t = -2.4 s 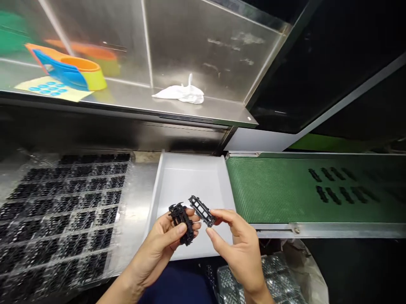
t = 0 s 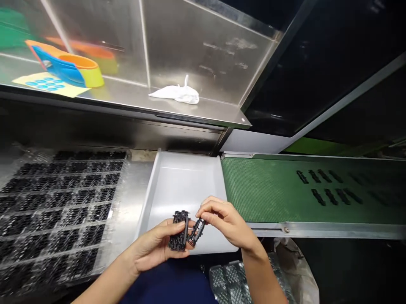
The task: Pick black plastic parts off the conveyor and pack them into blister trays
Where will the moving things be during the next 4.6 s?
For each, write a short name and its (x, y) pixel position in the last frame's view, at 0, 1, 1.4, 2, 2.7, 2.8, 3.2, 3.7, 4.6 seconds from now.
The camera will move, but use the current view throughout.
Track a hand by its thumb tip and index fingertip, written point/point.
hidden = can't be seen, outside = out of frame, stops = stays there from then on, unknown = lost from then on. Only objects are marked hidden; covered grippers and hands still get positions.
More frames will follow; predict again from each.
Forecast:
stack of black plastic parts: (180, 231) (160, 244) (208, 225) (209, 208) (124, 249) (130, 249) (167, 237) (216, 222) (131, 259)
black plastic part: hidden hidden hidden (276, 166) (144, 244) (137, 250) hidden hidden hidden
black plastic part: hidden hidden hidden hidden hidden hidden hidden (321, 190) (145, 253)
left hand: (188, 222)/(193, 224) (167, 247)/(179, 234) (218, 219)/(216, 218) (219, 204)/(216, 201) (133, 240)/(147, 230) (132, 244)/(148, 231) (175, 234)/(180, 223) (227, 219)/(222, 213) (139, 254)/(152, 241)
right hand: (199, 216)/(195, 222) (161, 282)/(169, 214) (219, 244)/(217, 200) (280, 165)/(274, 163) (132, 285)/(143, 233) (126, 296)/(140, 232) (170, 268)/(176, 221) (313, 180)/(311, 180) (133, 301)/(139, 223)

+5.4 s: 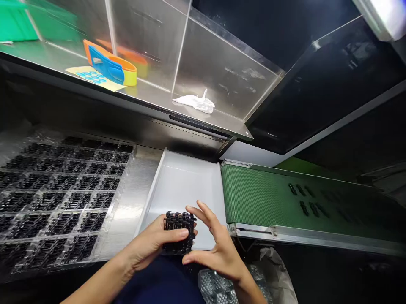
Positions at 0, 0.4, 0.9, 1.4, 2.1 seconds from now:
stack of black plastic parts: (178, 232) (187, 227) (174, 218) (155, 218) (65, 224)
left hand: (190, 231)/(193, 224) (198, 231)/(200, 221) (185, 224)/(190, 213) (159, 227)/(171, 212) (77, 228)/(93, 212)
right hand: (182, 271)/(198, 201) (189, 260)/(204, 200) (185, 217)/(183, 210) (158, 219)/(156, 214) (72, 211)/(86, 201)

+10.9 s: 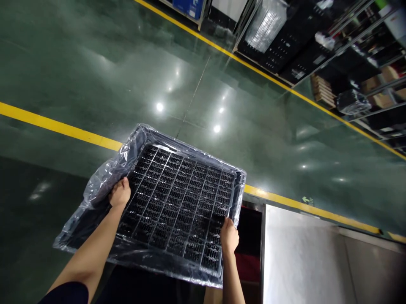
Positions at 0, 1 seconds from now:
blister tray filled with black parts: (176, 205) (173, 197)
right hand: (224, 219)/(226, 222) (215, 209)/(218, 209)

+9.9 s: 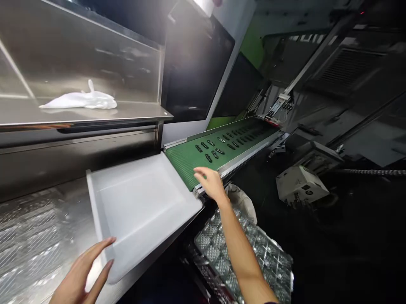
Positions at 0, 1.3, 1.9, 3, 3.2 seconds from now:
small bunch of black plastic parts: hidden (78, 254) outside (181, 188) (179, 190)
left hand: (110, 265)/(111, 239) (65, 255)/(77, 238) outside/(48, 285) (176, 185)/(183, 185) (180, 186)/(184, 185)
right hand: (202, 177)/(204, 176) (102, 244)/(97, 239) outside (181, 205)/(176, 179) (182, 206)/(176, 180)

